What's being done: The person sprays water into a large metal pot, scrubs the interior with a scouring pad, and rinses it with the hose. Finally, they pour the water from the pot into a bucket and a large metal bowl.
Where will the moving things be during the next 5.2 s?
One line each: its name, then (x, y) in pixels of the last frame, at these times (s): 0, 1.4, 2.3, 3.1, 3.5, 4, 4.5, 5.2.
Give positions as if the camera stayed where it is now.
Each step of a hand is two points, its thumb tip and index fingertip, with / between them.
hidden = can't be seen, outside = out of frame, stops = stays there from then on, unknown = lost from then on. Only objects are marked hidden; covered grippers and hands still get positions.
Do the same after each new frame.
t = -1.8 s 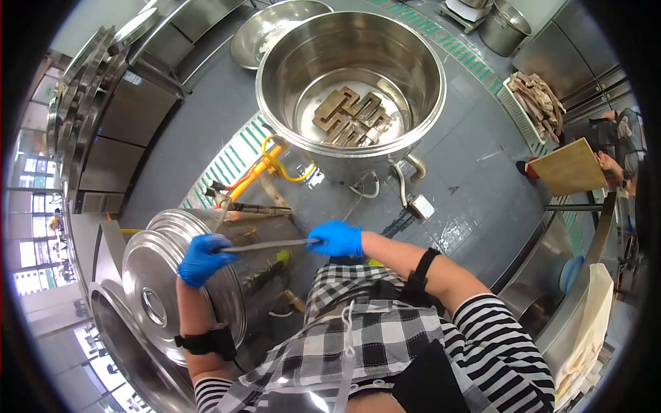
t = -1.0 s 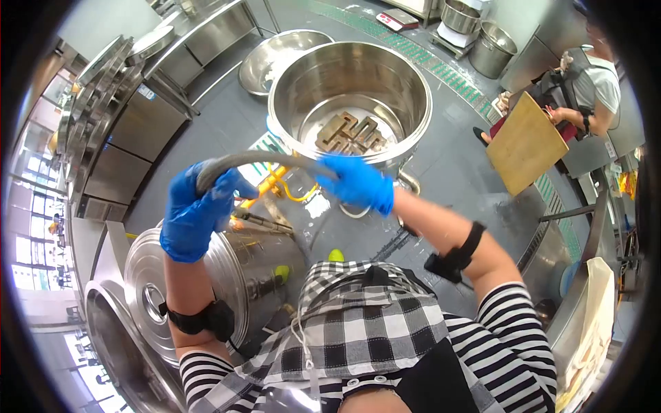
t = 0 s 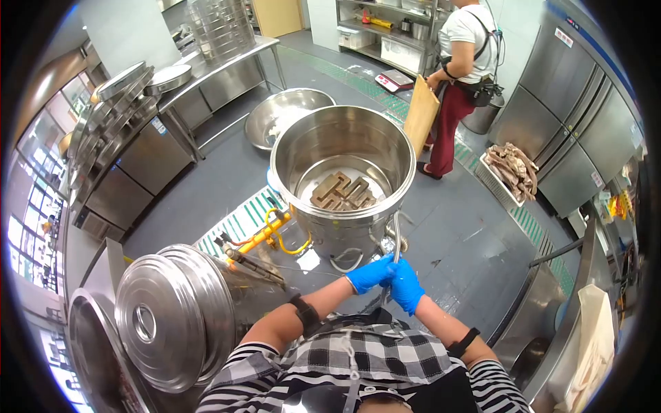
gray water hose: (398, 243) (384, 213) (381, 214) (372, 202) (367, 194) (367, 197) (345, 198) (367, 178)
left hand: (400, 264)/(405, 263) (223, 240)/(219, 239) (220, 241)/(217, 241) (222, 249)/(219, 249) (221, 247)/(217, 248) (223, 251)/(218, 251) (222, 246)/(218, 248) (222, 237)/(221, 241)
right hand: (386, 275)/(382, 269) (398, 170)/(399, 159) (377, 187)/(376, 184) (344, 175)/(344, 175) (338, 165)/(339, 167) (339, 168)/(341, 170) (359, 198)/(359, 198) (377, 183)/(379, 186)

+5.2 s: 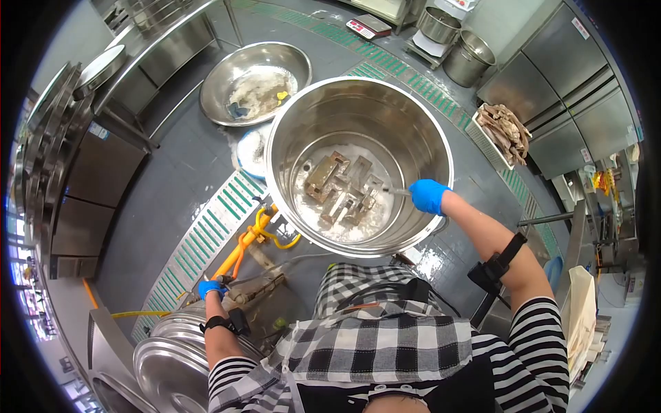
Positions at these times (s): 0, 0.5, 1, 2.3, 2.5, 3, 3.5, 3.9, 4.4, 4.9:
gray water hose: (403, 192) (386, 218) (406, 115) (435, 215) (427, 220) (410, 147) (388, 216) (390, 216) (396, 223) (387, 211)
left hand: (219, 276)/(218, 280) (220, 276)/(216, 281) (220, 279)/(217, 281) (217, 273)/(218, 280) (219, 275)/(217, 282) (221, 280)/(217, 284) (352, 218)/(363, 221) (401, 228)/(401, 234) (402, 223)/(405, 224) (392, 221)/(395, 229)
right hand: (418, 202)/(418, 203) (414, 215)/(413, 215) (419, 132)/(420, 132) (391, 190)/(395, 198) (384, 193)/(374, 195) (422, 160)/(418, 157) (392, 213)/(389, 218) (375, 195)/(374, 199) (372, 226)/(370, 228) (378, 191)/(382, 198)

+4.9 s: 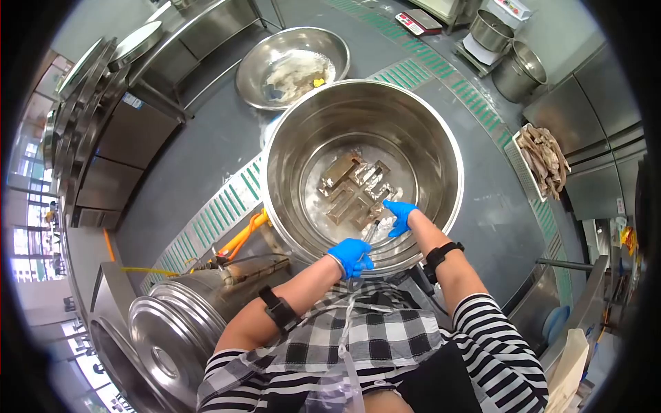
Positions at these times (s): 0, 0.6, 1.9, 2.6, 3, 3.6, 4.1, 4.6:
gray water hose: (370, 233) (359, 229) (249, 288) (254, 278) (262, 273) (257, 272) (240, 277) (233, 278)
large stainless steel pot: (362, 178) (362, 178) (366, 177) (364, 181) (361, 181) (345, 166) (342, 160) (337, 157)
left hand: (372, 245)/(374, 253) (364, 239)/(365, 247) (210, 258)/(215, 264) (222, 246)/(228, 252) (227, 246)/(232, 251) (221, 242)/(227, 245) (205, 243)/(211, 247) (204, 245)/(209, 248)
right hand: (379, 205)/(386, 211) (380, 224)/(377, 222) (412, 244)/(410, 238) (427, 236)/(420, 230) (447, 243)/(433, 240) (424, 227)/(412, 223) (419, 218)/(413, 217) (413, 214)/(408, 213)

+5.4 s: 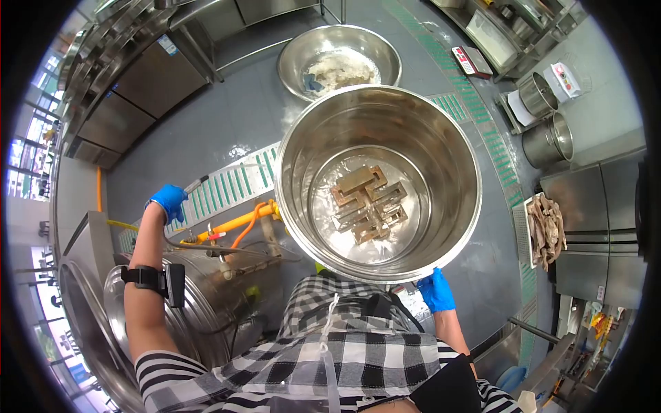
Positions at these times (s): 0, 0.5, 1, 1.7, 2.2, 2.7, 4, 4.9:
gray water hose: (207, 249) (204, 116) hidden hidden (272, 98) (283, 103) (239, 173) (234, 220)
large stainless steel pot: (378, 186) (375, 184) (414, 174) (406, 180) (377, 178) (377, 183) (378, 189) (384, 206)
left hand: (181, 210)/(184, 201) (200, 123)/(212, 127) (454, 188)/(454, 196) (458, 189)/(455, 196) (272, 94)/(281, 102) (276, 112)/(272, 121) (257, 116)/(256, 119) (216, 193)/(213, 194)
right hand: (436, 267)/(428, 261) (420, 273)/(415, 269) (428, 257)/(421, 249) (421, 253)/(417, 248) (426, 265)/(423, 260) (432, 267)/(429, 261) (434, 271)/(428, 264) (456, 268)/(436, 257)

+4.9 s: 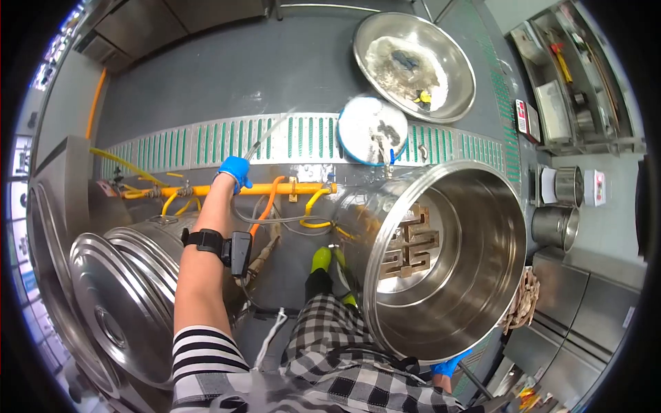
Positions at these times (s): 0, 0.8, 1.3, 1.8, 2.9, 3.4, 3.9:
gray water hose: (263, 221) (268, 233) (266, 227) (300, 216) (326, 230) (301, 216) (293, 211)
left hand: (247, 176)/(243, 177) (247, 193)/(242, 186) (260, 182)/(262, 188) (303, 249)/(316, 251) (234, 246)/(227, 242) (229, 250)/(226, 243) (240, 262)/(241, 257)

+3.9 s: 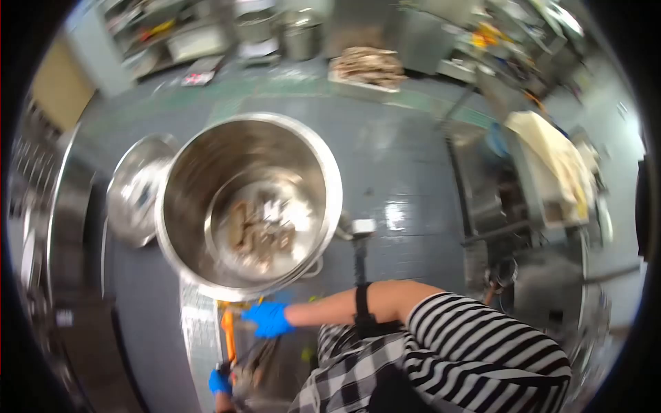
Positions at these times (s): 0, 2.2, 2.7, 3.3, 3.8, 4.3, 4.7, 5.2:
gray water hose: (243, 313) hidden (312, 324) stops
thin wooden stick: hidden hidden hidden (405, 85) (290, 33) (212, 59) (163, 126) (170, 201)
left hand: (228, 369)/(227, 367) (402, 192)/(399, 190) unknown
right hand: (257, 332)/(245, 318) (532, 221)/(532, 223) unknown

